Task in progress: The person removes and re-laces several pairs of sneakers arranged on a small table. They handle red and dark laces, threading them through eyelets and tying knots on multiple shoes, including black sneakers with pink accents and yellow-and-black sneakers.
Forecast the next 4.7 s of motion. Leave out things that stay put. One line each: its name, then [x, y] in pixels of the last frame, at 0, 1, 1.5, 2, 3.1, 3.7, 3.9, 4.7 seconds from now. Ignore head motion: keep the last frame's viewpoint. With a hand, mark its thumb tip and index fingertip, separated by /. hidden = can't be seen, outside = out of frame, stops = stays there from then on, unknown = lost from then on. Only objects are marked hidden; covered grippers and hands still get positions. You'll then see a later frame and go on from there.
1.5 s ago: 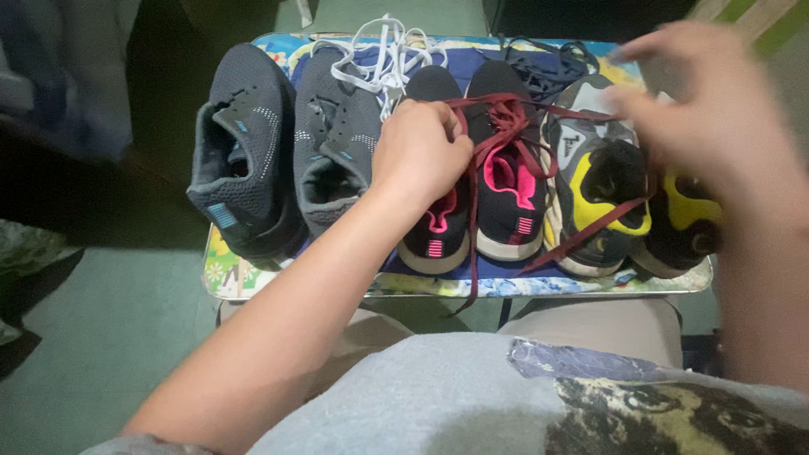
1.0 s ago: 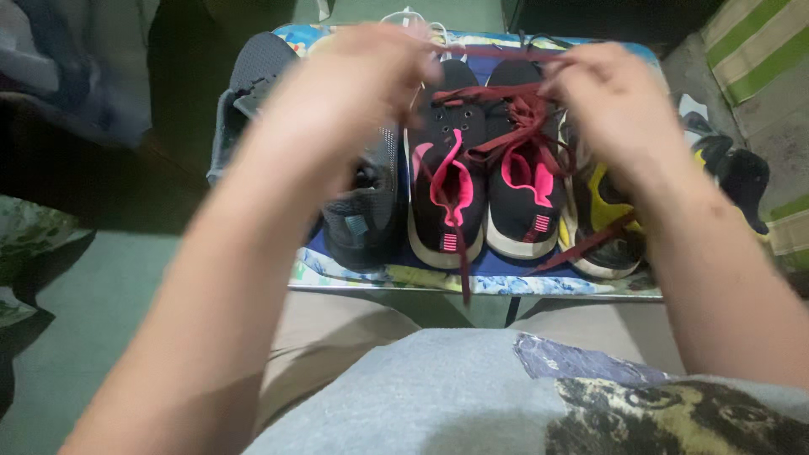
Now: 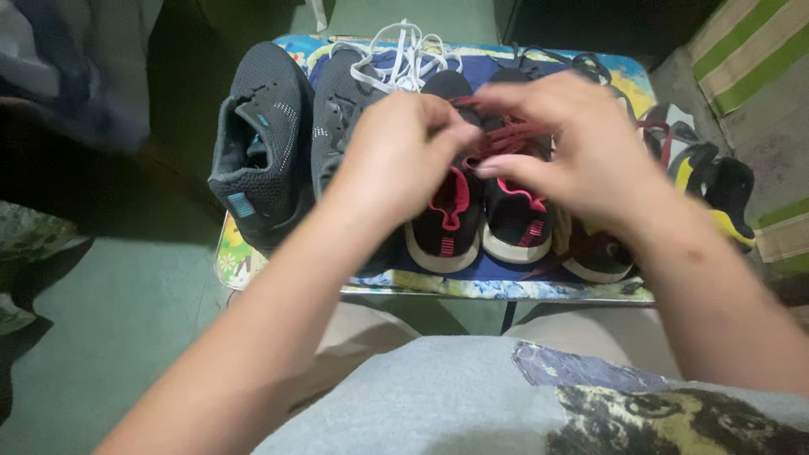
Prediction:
black sneaker with pink lining: [445, 190] [441, 170] [441, 173] [444, 165] [439, 169] [438, 170] [442, 171] [445, 184]
dark red shoelace: [496, 129] [596, 115] [595, 117] [434, 102] [452, 96] [450, 99] [451, 100] [461, 97]
left hand: [471, 132]/[458, 133] [415, 131]/[420, 134] [418, 106]/[424, 124] [334, 49]/[342, 53] [401, 97]/[392, 147] [426, 57]/[434, 94] [397, 30]/[408, 85] [446, 104]/[442, 100]
right hand: [501, 152]/[491, 114] [442, 119]/[447, 116] [437, 127]/[440, 115] [480, 154]/[495, 115] [454, 191]/[454, 180] [456, 196]/[449, 182] [461, 192]/[455, 180] [497, 90]/[493, 94]

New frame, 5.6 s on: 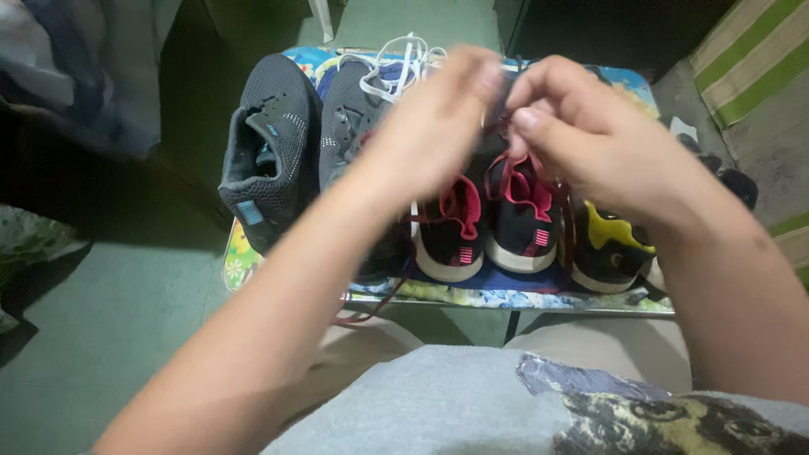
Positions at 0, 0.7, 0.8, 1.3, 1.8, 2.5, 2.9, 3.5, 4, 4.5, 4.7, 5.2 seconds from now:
dark red shoelace: [499, 126] [369, 130] [349, 137] [365, 128] [453, 130] [367, 136] [369, 134] [367, 132] [455, 136] [450, 134] [478, 157] [481, 158]
left hand: [492, 61]/[492, 77] [521, 71]/[495, 110] [501, 77]/[464, 121] [518, 92]/[486, 104] [451, 109]/[457, 112] [457, 133]/[458, 124] [457, 127]/[453, 128] [473, 135]/[467, 127] [472, 184]/[413, 125] [465, 198]/[415, 144] [460, 194]/[417, 146] [467, 177]/[437, 147]
right hand: [523, 117]/[513, 113] [502, 130]/[493, 125] [510, 129]/[504, 128] [504, 129]/[494, 115] [491, 103]/[490, 91] [488, 142]/[485, 134] [492, 141]/[488, 129] [486, 128]/[482, 114] [595, 190]/[593, 189] [486, 155]/[488, 147] [531, 264]/[538, 270] [475, 142]/[485, 133]

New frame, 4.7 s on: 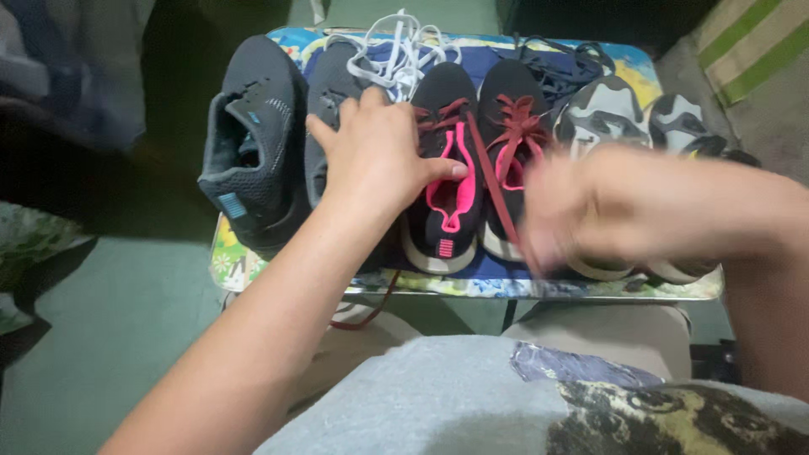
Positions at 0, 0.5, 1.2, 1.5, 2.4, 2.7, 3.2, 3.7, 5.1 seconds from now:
dark red shoelace: [475, 139] [481, 141] [466, 107] [473, 119] [472, 125] [471, 122] [465, 111] [474, 118] [482, 116]
left hand: [459, 179]/[413, 129] [465, 161]/[434, 130] [457, 162]/[431, 135] [461, 160]/[429, 135] [423, 128]/[393, 109] [404, 150]/[400, 138] [403, 100]/[421, 115] [452, 50]/[453, 63] [479, 83]/[500, 65]
right hand: [531, 251]/[539, 257] [473, 124]/[484, 114] [476, 119]/[495, 125] [500, 153]/[506, 153] [512, 169]/[520, 169] [492, 147]/[496, 162] [508, 116]/[490, 132] [523, 86]/[509, 107] [498, 120]/[479, 78]

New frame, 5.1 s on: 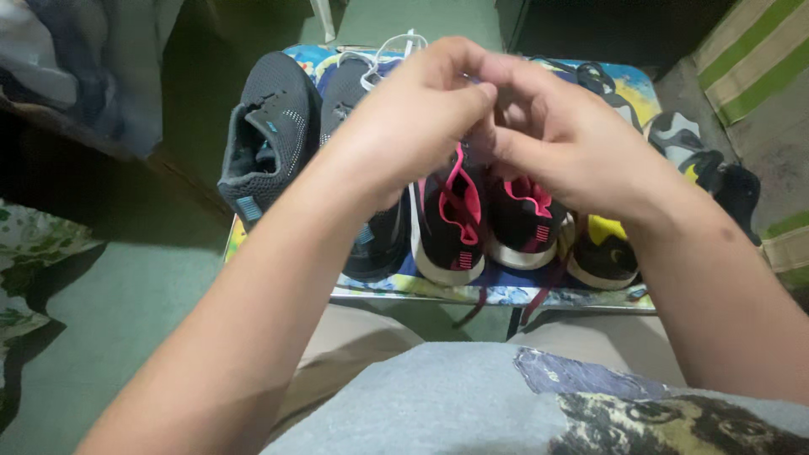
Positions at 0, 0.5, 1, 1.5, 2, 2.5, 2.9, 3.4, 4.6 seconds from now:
dark red shoelace: [480, 133] [468, 129] [477, 123] [490, 134] [480, 140] [449, 133] [442, 133] stops
left hand: [478, 102]/[497, 87] [424, 111]/[422, 119] [427, 113]/[436, 113] [462, 135]/[460, 125] [482, 138]/[458, 135] [429, 148]/[426, 157] [426, 150]/[427, 155] [432, 147]/[433, 152] [417, 158]/[408, 138]
right hand: [495, 136]/[477, 98] [535, 134]/[537, 95] [552, 126]/[557, 123] [487, 175]/[493, 107] [492, 148]/[481, 121] [466, 148]/[469, 140] [453, 159]/[458, 152] [447, 154]/[449, 147] [448, 187]/[466, 150]

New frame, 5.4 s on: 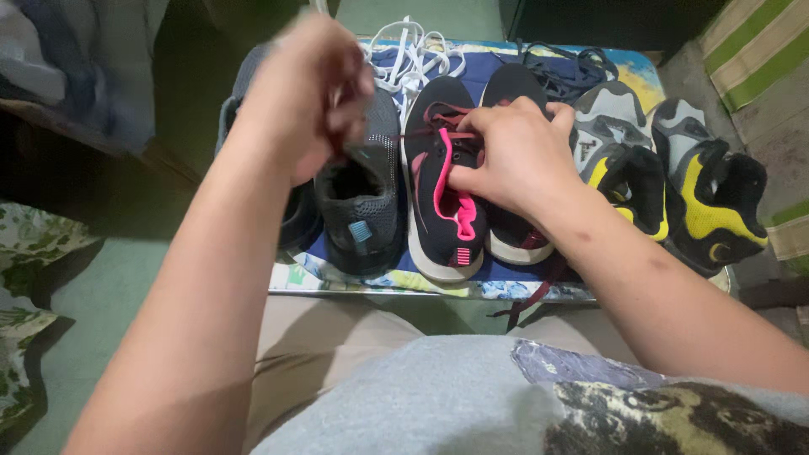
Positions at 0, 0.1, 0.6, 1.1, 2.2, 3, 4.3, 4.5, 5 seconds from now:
dark red shoelace: [432, 124] [428, 124] [443, 112] [447, 108] [444, 98] [432, 89] [462, 51] [489, 51] [504, 73]
left hand: [353, 44]/[352, 76] [387, 90]/[374, 109] [422, 144]/[416, 141] [421, 142]/[418, 141] [416, 138]/[416, 131] [384, 42]/[400, 57] [391, 48]/[400, 47] [393, 67]/[371, 21] [470, 47]/[448, 79]
right hand: [451, 180]/[463, 135] [450, 170]/[465, 119] [455, 189]/[480, 165] [456, 184]/[481, 159] [454, 177]/[479, 153] [462, 168]/[485, 162] [566, 70]/[560, 108] [659, 41]/[631, 72] [590, 60]/[590, 95]

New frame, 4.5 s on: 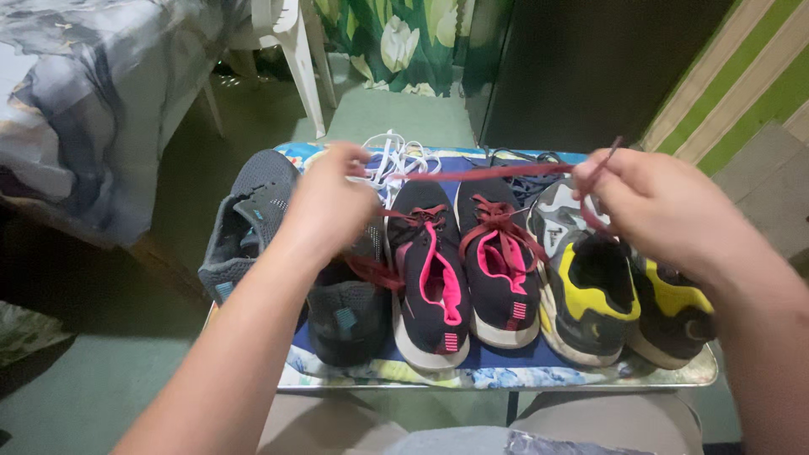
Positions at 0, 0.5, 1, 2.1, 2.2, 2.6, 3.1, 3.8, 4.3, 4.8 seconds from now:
dark red shoelace: [461, 174] [474, 193] [357, 227] [346, 219] [346, 217] [345, 215] [343, 216] [345, 219] [344, 218] [382, 227]
left hand: [385, 186]/[367, 152] [445, 176]/[430, 196] [483, 190]/[482, 191] [478, 187]/[474, 202] [478, 190]/[473, 209] [482, 190]/[476, 207] [485, 191]/[477, 211] [479, 200]/[476, 216] [473, 211]/[467, 215] [389, 86]/[391, 102]
right hand: [590, 169]/[575, 189] [539, 184]/[545, 207] [496, 195]/[490, 179] [482, 203]/[483, 187] [482, 205]/[482, 190] [484, 202]/[483, 189] [488, 202]/[488, 190] [478, 208]/[471, 192] [484, 222]/[471, 202] [444, 265]/[442, 224]

